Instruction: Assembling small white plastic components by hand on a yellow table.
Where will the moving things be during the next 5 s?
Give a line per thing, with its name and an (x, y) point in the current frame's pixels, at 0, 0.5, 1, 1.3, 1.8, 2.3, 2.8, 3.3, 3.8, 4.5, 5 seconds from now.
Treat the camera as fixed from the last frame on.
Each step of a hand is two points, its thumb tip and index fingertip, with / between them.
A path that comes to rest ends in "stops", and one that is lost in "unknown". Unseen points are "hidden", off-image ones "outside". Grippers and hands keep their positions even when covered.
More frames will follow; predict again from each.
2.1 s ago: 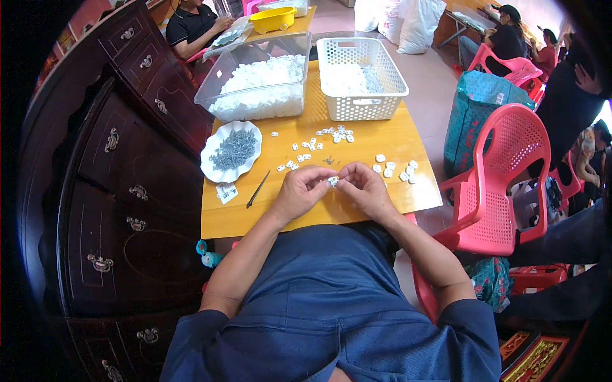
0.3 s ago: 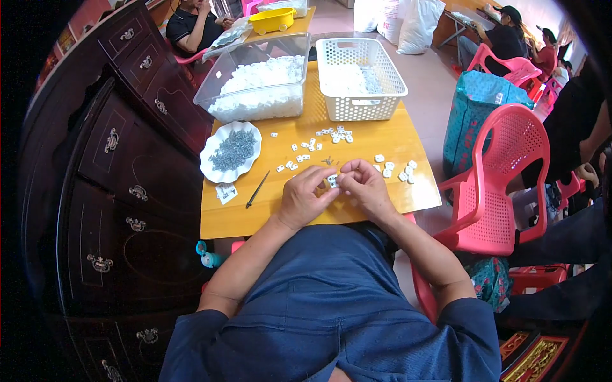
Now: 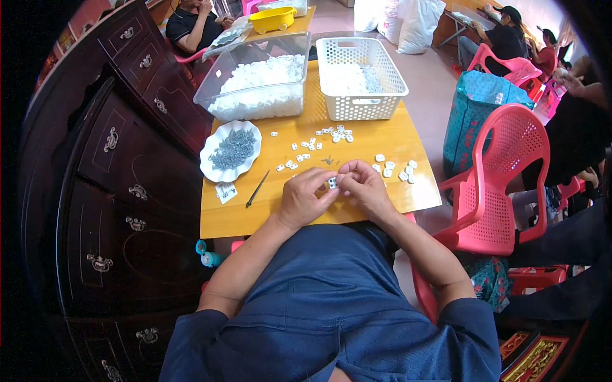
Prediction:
left hand: (336, 191)/(336, 174) (335, 190)/(335, 176) (334, 190)/(334, 178) (335, 189)/(335, 174) (333, 169)/(332, 163) (339, 162)/(336, 162) (335, 162)/(334, 162) (334, 162)/(333, 165) (326, 160)/(325, 160) (330, 153)/(327, 154) (335, 146)/(332, 148)
right hand: (340, 176)/(340, 172) (339, 178)/(340, 175) (339, 179)/(340, 177) (346, 174)/(345, 171) (393, 158)/(392, 157) (382, 145)/(380, 144) (346, 130)/(347, 129) (343, 133)/(345, 132) (376, 139)/(378, 140) (364, 159)/(365, 159) (357, 164)/(357, 163)

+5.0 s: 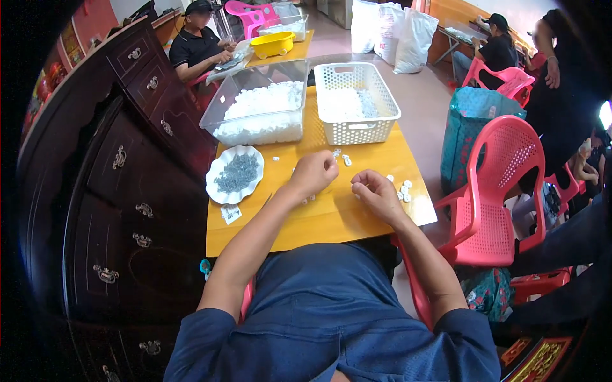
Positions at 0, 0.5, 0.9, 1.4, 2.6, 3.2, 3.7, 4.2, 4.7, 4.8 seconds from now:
left hand: (334, 170)/(331, 172) (349, 183)/(348, 184) (345, 190)/(346, 188) (335, 189)/(335, 190) (340, 195)/(338, 195) (334, 177)/(334, 171) (336, 162)/(333, 160) (330, 161)/(334, 157) (329, 181)/(337, 178) (329, 183)/(338, 180)
right hand: (354, 186)/(355, 185) (351, 188)/(348, 191) (351, 192)/(350, 199) (347, 196)/(345, 193) (345, 198)/(350, 191) (351, 188)/(355, 185) stops

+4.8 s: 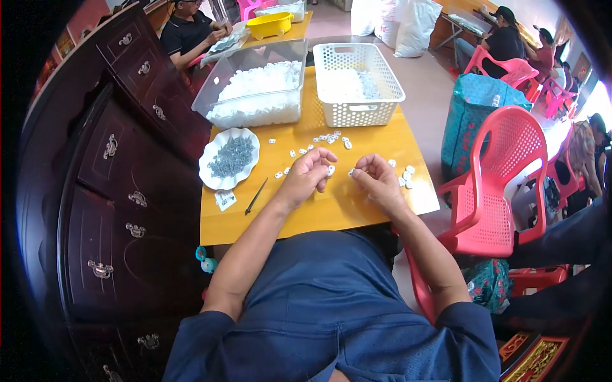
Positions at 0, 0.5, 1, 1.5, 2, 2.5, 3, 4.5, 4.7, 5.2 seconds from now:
small white plastic base piece: (352, 172) (351, 172) (346, 180) (345, 182) stops
small white plastic cover piece: (331, 170) (331, 167) (333, 171) (337, 175) (340, 180) stops
left hand: (328, 167)/(337, 164) (329, 169)/(333, 168) (333, 172)/(334, 167) (334, 181)/(339, 170) (338, 183)/(343, 174) (340, 184)/(344, 176) (347, 188)/(345, 169) (344, 189)/(343, 172) (342, 190)/(342, 174) (342, 190)/(341, 178)

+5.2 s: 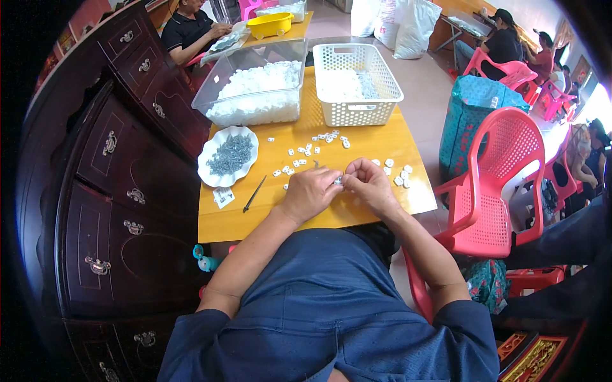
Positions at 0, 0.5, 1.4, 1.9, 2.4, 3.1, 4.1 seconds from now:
left hand: (340, 188)/(339, 177) (340, 189)/(339, 180) (329, 175)/(325, 175) (325, 181)/(320, 180) (322, 179)/(319, 177) (322, 176)/(324, 173) (328, 175)/(327, 164)
right hand: (344, 177)/(346, 174) (344, 178)/(346, 175) (384, 166)/(385, 163) (349, 133)/(352, 134) (344, 133)/(348, 135) (346, 138)/(351, 138) (344, 179)/(343, 175)

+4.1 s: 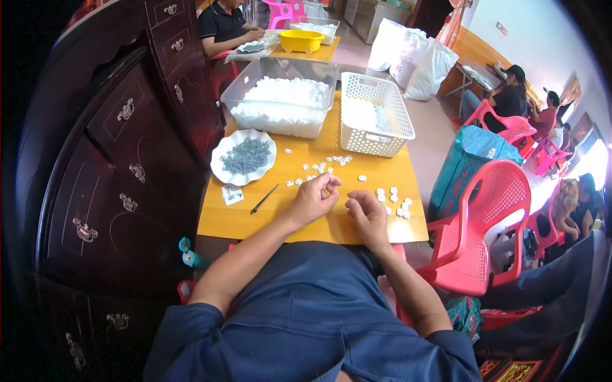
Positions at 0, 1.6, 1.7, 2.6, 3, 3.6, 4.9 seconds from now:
small white plastic base piece: hidden (343, 203) (343, 203) (361, 191) (380, 185) (377, 185) (352, 196)
small white plastic cover piece: (362, 178) (362, 178) (362, 178) (362, 178) (362, 178) (355, 181) (341, 191)
left hand: (336, 195)/(337, 184) (338, 200)/(342, 185) (338, 200)/(342, 185) (334, 190)/(337, 177) (359, 178)/(358, 171) (353, 179)/(355, 180) (340, 193)/(344, 187)
right hand: (350, 201)/(349, 197) (347, 203)/(346, 199) (347, 203)/(346, 199) (363, 193)/(362, 188) (383, 185)/(384, 181) (380, 186)/(380, 182) (355, 197)/(353, 193)

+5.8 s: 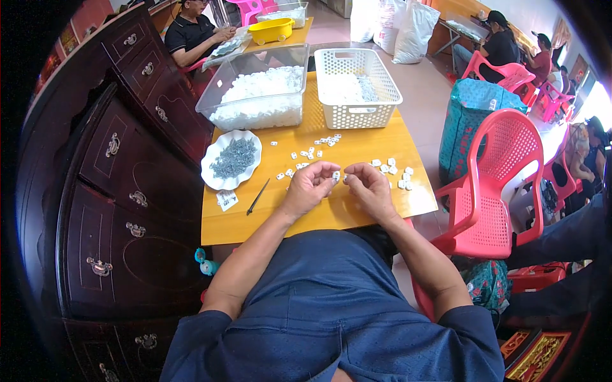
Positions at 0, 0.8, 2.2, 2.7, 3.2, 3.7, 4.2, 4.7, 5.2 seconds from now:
small white plastic base piece: (345, 178) (346, 178) (341, 180) (341, 182) (341, 181) hidden hidden hidden (337, 191)
left hand: (337, 180)/(339, 170) (336, 180)/(339, 171) (337, 181)/(341, 172) (335, 182)/(343, 172) (335, 181)/(342, 170) (331, 177)/(335, 165) (332, 175)/(336, 168) (337, 187)/(341, 175) (280, 191)/(279, 183)
right hand: (349, 178)/(347, 173) (349, 179)/(347, 174) (344, 181)/(344, 177) (344, 182)/(342, 179) (343, 183)/(342, 180) (343, 183)/(343, 180) (343, 190)/(342, 185) (342, 182)/(341, 178) (351, 170)/(345, 172)

